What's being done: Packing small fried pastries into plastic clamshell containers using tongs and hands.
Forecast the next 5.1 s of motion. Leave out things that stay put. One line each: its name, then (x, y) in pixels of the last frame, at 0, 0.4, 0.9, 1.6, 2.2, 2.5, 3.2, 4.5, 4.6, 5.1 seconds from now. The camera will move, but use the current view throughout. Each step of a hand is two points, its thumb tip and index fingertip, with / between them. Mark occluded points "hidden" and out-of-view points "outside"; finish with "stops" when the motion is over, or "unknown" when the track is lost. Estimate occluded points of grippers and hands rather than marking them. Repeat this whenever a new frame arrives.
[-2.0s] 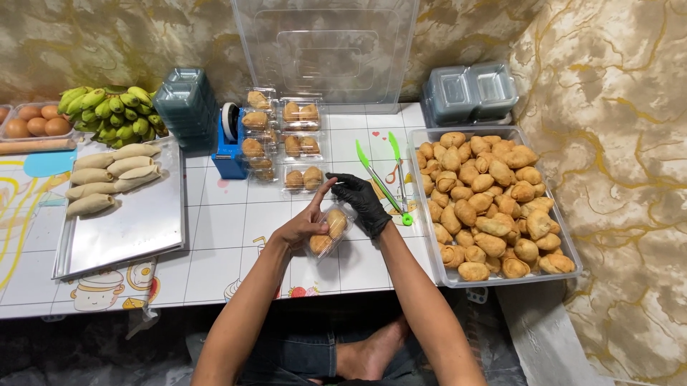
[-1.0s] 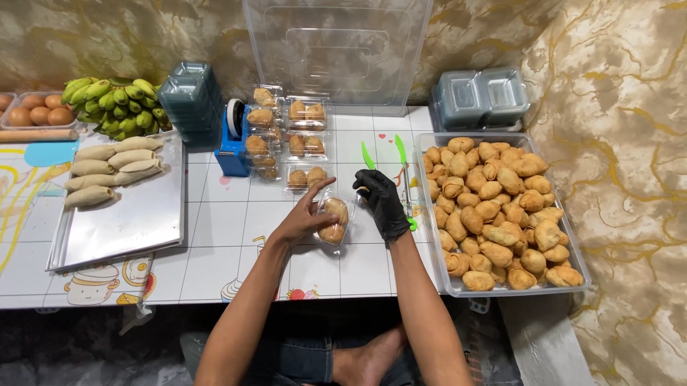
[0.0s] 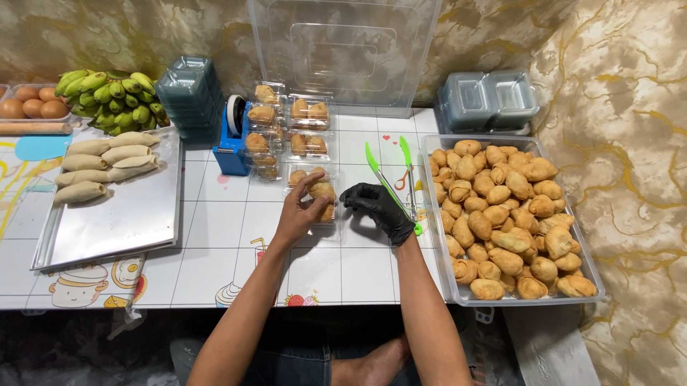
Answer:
clear clamshell with two pastries: (323, 204) (323, 204) (322, 204) (322, 203) (316, 196) (312, 193) stops
left hand: (327, 196)/(323, 171) (328, 197)/(323, 171) (328, 197)/(323, 172) (331, 199)/(324, 173) (333, 200)/(316, 170) stops
right hand: (341, 204)/(346, 205) (340, 202)/(344, 203) (339, 205)/(346, 203) (339, 204)/(349, 202) (339, 195)/(342, 192) (351, 182)/(353, 175) (347, 185)/(350, 187) (334, 191)/(336, 189) (334, 192)/(338, 190) (335, 189)/(332, 191)

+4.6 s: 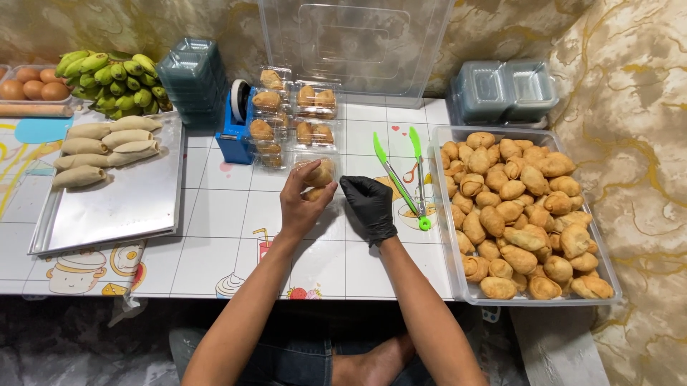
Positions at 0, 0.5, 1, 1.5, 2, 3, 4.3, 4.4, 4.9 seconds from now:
right hand: (341, 182)/(344, 181) (342, 180)/(339, 182) (355, 176)/(342, 177) (338, 182)/(337, 185) (334, 182)/(338, 192) (337, 179)/(338, 190) stops

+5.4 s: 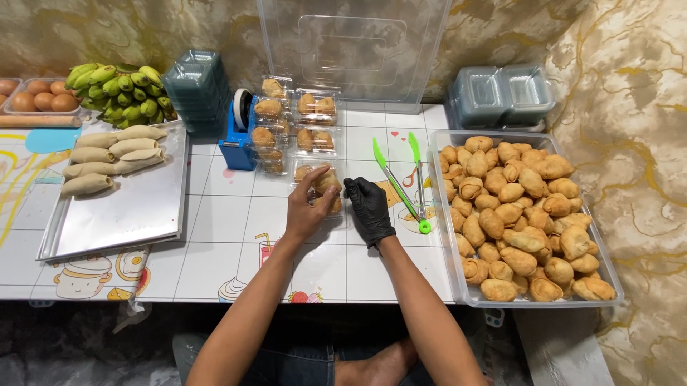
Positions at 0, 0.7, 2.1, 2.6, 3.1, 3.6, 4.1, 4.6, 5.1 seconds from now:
clear clamshell with two pastries: (327, 193) (335, 204) (346, 171) (318, 135) (315, 134) (315, 132) stops
left hand: (336, 188)/(329, 164) (341, 199)/(340, 177) (282, 171)/(286, 178) stops
right hand: (348, 178)/(347, 196) (356, 169)/(354, 184) (362, 171)/(369, 181) (328, 130)/(336, 144) (337, 134)/(335, 147) (336, 129)/(336, 143) (320, 147)/(319, 127) (317, 144)/(306, 133) (319, 156)/(314, 142)

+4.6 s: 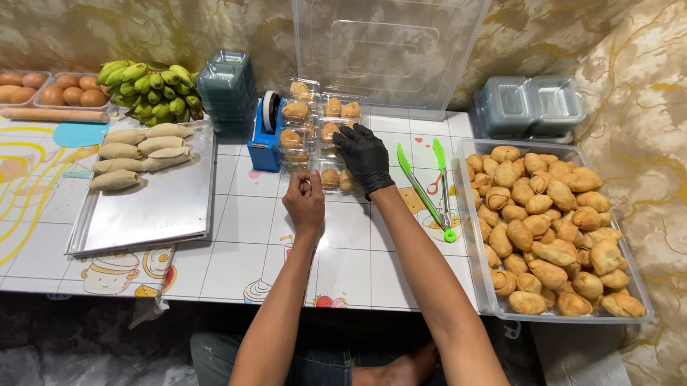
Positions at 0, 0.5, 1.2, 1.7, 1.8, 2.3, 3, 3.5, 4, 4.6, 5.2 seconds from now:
nested bunch of empty clamshells: (534, 101) (534, 101) (534, 101) (539, 101) (538, 101) (543, 96) (431, 112) (392, 160) (402, 188) stops
left hand: (312, 172)/(315, 181) (313, 172)/(316, 182) (319, 173)/(320, 183) (319, 175)/(320, 184) (319, 175)/(319, 185) (318, 174)/(319, 184) (333, 181)/(326, 184) (371, 218)/(349, 180) (392, 235)/(385, 215) (397, 239)/(389, 208) (398, 241)/(395, 181)
right hand: (341, 148)/(332, 136) (344, 160)/(341, 145) (397, 187)/(397, 179) (492, 129)/(514, 106) (493, 127)/(511, 106) (517, 110)/(521, 108) (466, 97)/(472, 91) (423, 140)/(418, 130) (418, 172)/(411, 155) (422, 171)/(423, 179) (399, 209)/(406, 165)

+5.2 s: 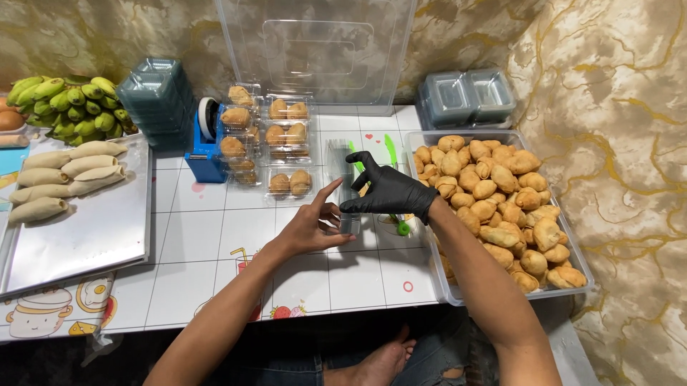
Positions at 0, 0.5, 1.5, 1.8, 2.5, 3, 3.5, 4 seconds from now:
nested bunch of empty clamshells: (346, 188) (341, 187) (341, 186) (340, 185) (336, 175) (330, 151) (336, 191) (324, 200)
single empty clear clamshell: hidden hidden hidden hidden (360, 202) (326, 252) stops
left hand: (349, 240)/(340, 180) (349, 241)/(341, 180) (344, 239)/(339, 180) (342, 238)/(338, 179) (322, 214)/(324, 177) (304, 195)/(315, 174) (294, 191)/(309, 194) (289, 191)/(298, 195)
right hand: (344, 209)/(348, 164) (344, 210)/(345, 162) (345, 241)/(342, 158) (347, 239)/(344, 159) (369, 197)/(358, 157) (382, 198)/(387, 206) (379, 140)/(370, 150) (337, 189)/(332, 170)

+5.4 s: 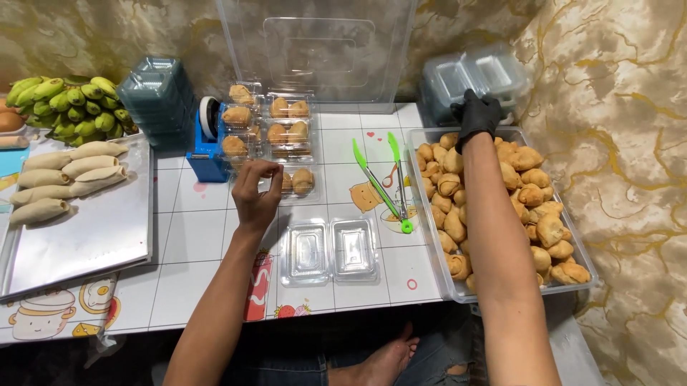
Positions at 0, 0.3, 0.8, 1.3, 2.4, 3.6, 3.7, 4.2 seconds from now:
single empty clear clamshell: (331, 252) (331, 252) (331, 252) (331, 252) (341, 180) (343, 190) stops
left hand: (281, 165)/(277, 166) (279, 164)/(277, 166) (286, 169)/(284, 171) (291, 170)/(291, 173) (337, 228)/(294, 151) (353, 238)/(341, 182) (352, 236)/(340, 181) (350, 229)/(337, 175)
right hand: (457, 85)/(472, 93) (471, 90)/(476, 103) (466, 101)/(482, 86) (396, 131)/(394, 119) (348, 188)/(345, 178) (341, 224)/(336, 183) (339, 224)/(333, 186) (343, 214)/(332, 180)

